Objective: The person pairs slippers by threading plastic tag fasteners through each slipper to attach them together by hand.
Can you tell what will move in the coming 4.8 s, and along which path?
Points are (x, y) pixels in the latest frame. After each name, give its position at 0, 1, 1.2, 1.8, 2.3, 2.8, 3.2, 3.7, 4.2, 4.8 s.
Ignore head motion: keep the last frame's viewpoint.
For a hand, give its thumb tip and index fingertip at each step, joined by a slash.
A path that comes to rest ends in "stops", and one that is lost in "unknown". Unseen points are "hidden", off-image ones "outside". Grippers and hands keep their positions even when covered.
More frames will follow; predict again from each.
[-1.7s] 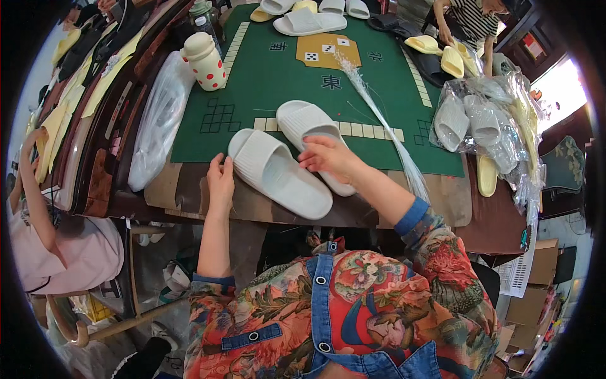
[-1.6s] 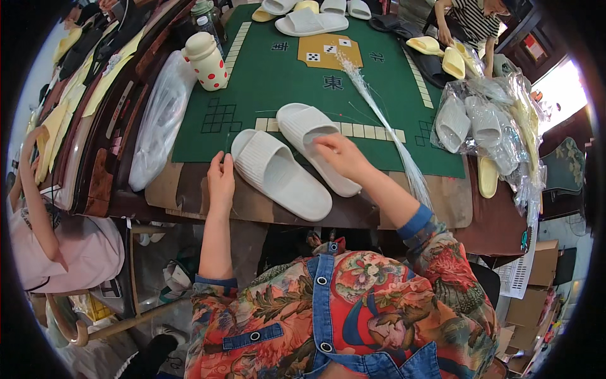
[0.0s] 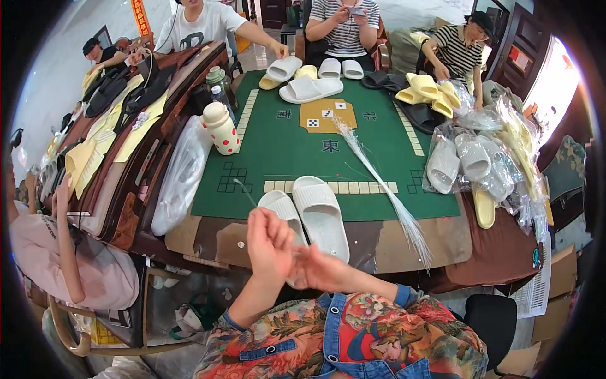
light gray slipper: (282, 227) (282, 227) (282, 227) (282, 227) (287, 245) (284, 244) (285, 244) (290, 247) stops
thin plastic tag fastener: (252, 201) (314, 256) (306, 263) (314, 255) (292, 229) (285, 214) (278, 202) (270, 186) hidden hidden
left hand: (257, 211)/(268, 216) (301, 260)/(303, 260) (298, 253)/(300, 254) (278, 212)/(276, 205) (290, 199)/(291, 205) (280, 206)/(284, 208) (283, 204)/(284, 209) (259, 172)/(264, 176) (306, 172)/(304, 177) (315, 189)/(313, 192)
right hand: (312, 242)/(289, 255) (336, 240)/(329, 233) (312, 264)/(304, 267) (319, 255)/(316, 262) (284, 231)/(284, 238) (281, 226)/(280, 227) (279, 226)/(277, 225) (309, 237)/(301, 242) (334, 223)/(327, 231) (320, 212)/(318, 212)

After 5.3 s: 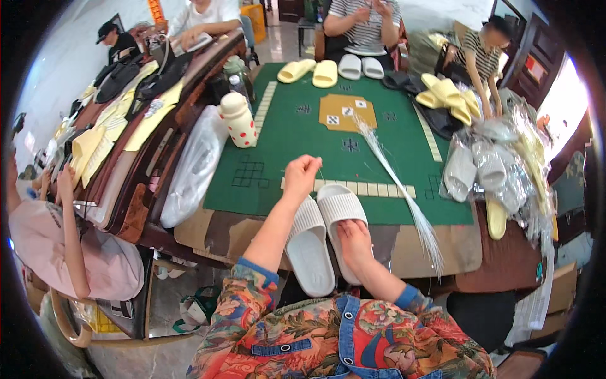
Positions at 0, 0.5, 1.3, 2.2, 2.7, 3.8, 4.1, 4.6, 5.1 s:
light gray slipper: (308, 246) (308, 246) (308, 246) (308, 246) (308, 246) (300, 235) (303, 229) (206, 209) (211, 199)
light gray slipper: (345, 230) (350, 241) (350, 241) (350, 241) (350, 241) (350, 241) (350, 238) (239, 225) (241, 213)
thin plastic tag fastener: (320, 172) (333, 182) (326, 181) (323, 189) (323, 190) (515, 247) (457, 244) (373, 234) (360, 238)
left hand: (320, 159)/(318, 167) (330, 183)/(333, 184) (315, 186)/(320, 177) (319, 186)/(320, 188) (314, 186)/(317, 188) (330, 244)/(309, 232) (325, 231)/(313, 227) (219, 213)/(212, 207) (224, 201)/(214, 195)
right hand: (347, 220)/(345, 215) (335, 198)/(333, 191) (338, 186)/(334, 181) (329, 193)/(329, 190) (330, 194)/(330, 192) (558, 270)/(551, 277) (441, 220)/(438, 222) (375, 235)/(373, 237) (362, 240)/(362, 241)

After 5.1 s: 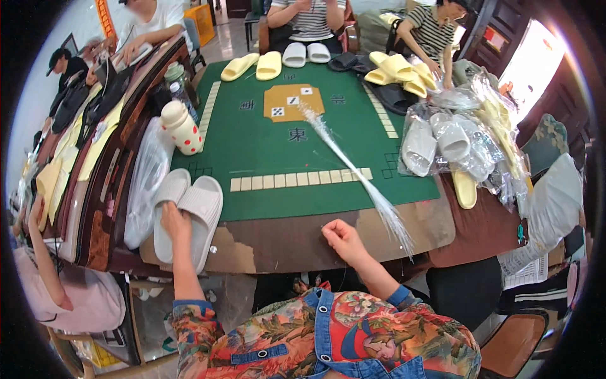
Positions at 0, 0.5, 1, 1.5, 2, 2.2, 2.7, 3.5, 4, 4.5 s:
thin plastic tag fastener: (322, 229) (297, 222) (287, 220) (254, 221) (256, 219) stops
left hand: (184, 211)/(174, 206) (296, 251)/(294, 228) (286, 233)/(293, 239) (255, 230)/(260, 234) (258, 230)/(263, 233) stops
right hand: (324, 231)/(325, 232) (301, 223)/(300, 222) (307, 211)/(307, 205) (517, 294)/outside (486, 322)/outside (484, 319)/outside (480, 316)/outside outside outside unknown

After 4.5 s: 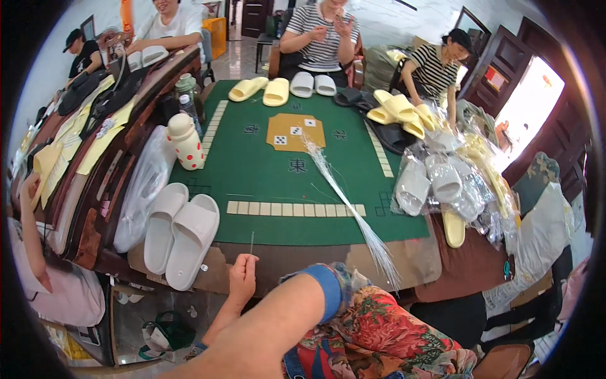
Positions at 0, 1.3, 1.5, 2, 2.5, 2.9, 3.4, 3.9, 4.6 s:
thin plastic tag fastener: (252, 247) (256, 246) (255, 247) (248, 238) (271, 254) (261, 236) stops
pair of gray slippers in a clear bag: (427, 182) (427, 182) (427, 182) (427, 182) (427, 182) (427, 182) (427, 182) (418, 173) (408, 176)
left hand: (251, 258)/(255, 261) (254, 258)/(257, 260) (254, 258)/(258, 260) (252, 248)/(259, 252) (269, 261)/(274, 262) (262, 247)/(266, 249) (263, 250)/(268, 252) (263, 248)/(267, 251) (260, 248)/(262, 250)

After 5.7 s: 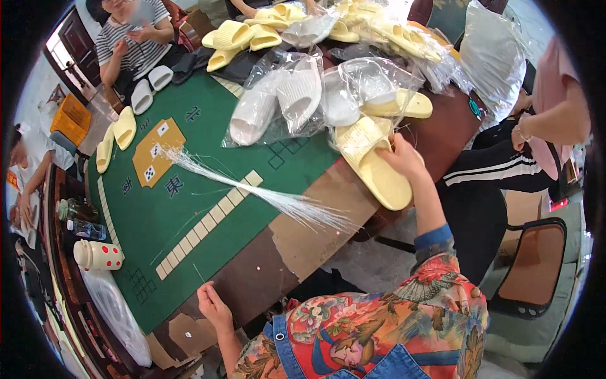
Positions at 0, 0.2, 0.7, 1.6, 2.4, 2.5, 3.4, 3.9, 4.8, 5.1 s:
thin plastic tag fastener: (202, 278) (202, 273) (200, 274) (198, 275) (195, 278) (182, 287) (176, 309) (173, 321) (187, 315) (150, 323)
pair of gray slippers in a clear bag: (360, 87) (367, 89) (386, 117) stops
pale yellow slipper: (373, 161) (372, 158) (337, 197) (332, 195) (275, 193) (229, 208) (203, 285) (200, 301) stops
pale yellow slipper: (398, 103) (398, 103) (398, 103) (369, 134) (333, 156) (293, 161) (212, 247) (215, 269) stops
pale yellow slipper: (383, 131) (408, 151) (350, 162) (354, 181) stops
left hand: (208, 286)/(211, 283) (208, 284)/(213, 281) (207, 284)/(213, 281) (205, 284)/(211, 281) (204, 287)/(211, 283) (193, 293)/(198, 288) (188, 290)/(190, 287) (184, 327)/(185, 321) (189, 325)/(194, 320) (162, 332)/(168, 325)
right hand: (378, 141)/(386, 130) (378, 148)/(387, 144) (342, 191)/(352, 170) (367, 120)/(377, 129) (306, 166)/(311, 148) (269, 179)/(268, 159) (212, 263)/(199, 251) (283, 326)/(282, 331) (265, 305)/(259, 293) (273, 324)/(267, 323)

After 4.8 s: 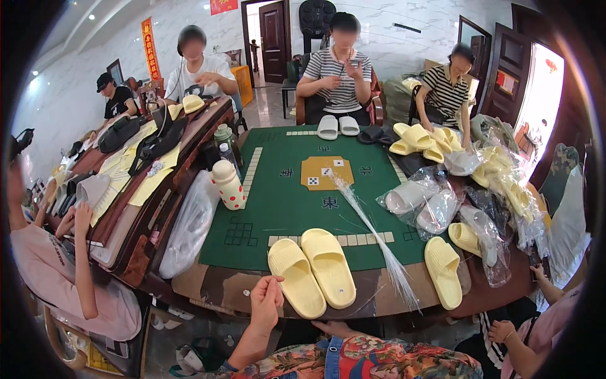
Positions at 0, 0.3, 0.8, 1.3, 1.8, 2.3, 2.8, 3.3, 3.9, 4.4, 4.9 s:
thin plastic tag fastener: (281, 273) (259, 249) (329, 288) (357, 259) (312, 290) (284, 272) hidden hidden (280, 228) (302, 215) hidden
left hand: (274, 279)/(282, 280) (263, 262)/(271, 263) (322, 294)/(326, 295) (260, 316)/(257, 318) (305, 291)/(302, 289) (285, 246)/(286, 248) (292, 251)/(295, 253) (289, 251)/(294, 253) (278, 220)/(277, 230) (304, 216)/(302, 221) (323, 234)/(320, 239)
right hand: (313, 322)/(314, 312) (338, 323)/(328, 323) (357, 261)/(346, 259) (356, 267)/(352, 266) (316, 291)/(313, 297) (283, 273)/(279, 278) (284, 272)/(282, 274) (282, 272)/(282, 272) (283, 276)/(280, 281) (349, 253)/(341, 256) (329, 263)/(326, 263)

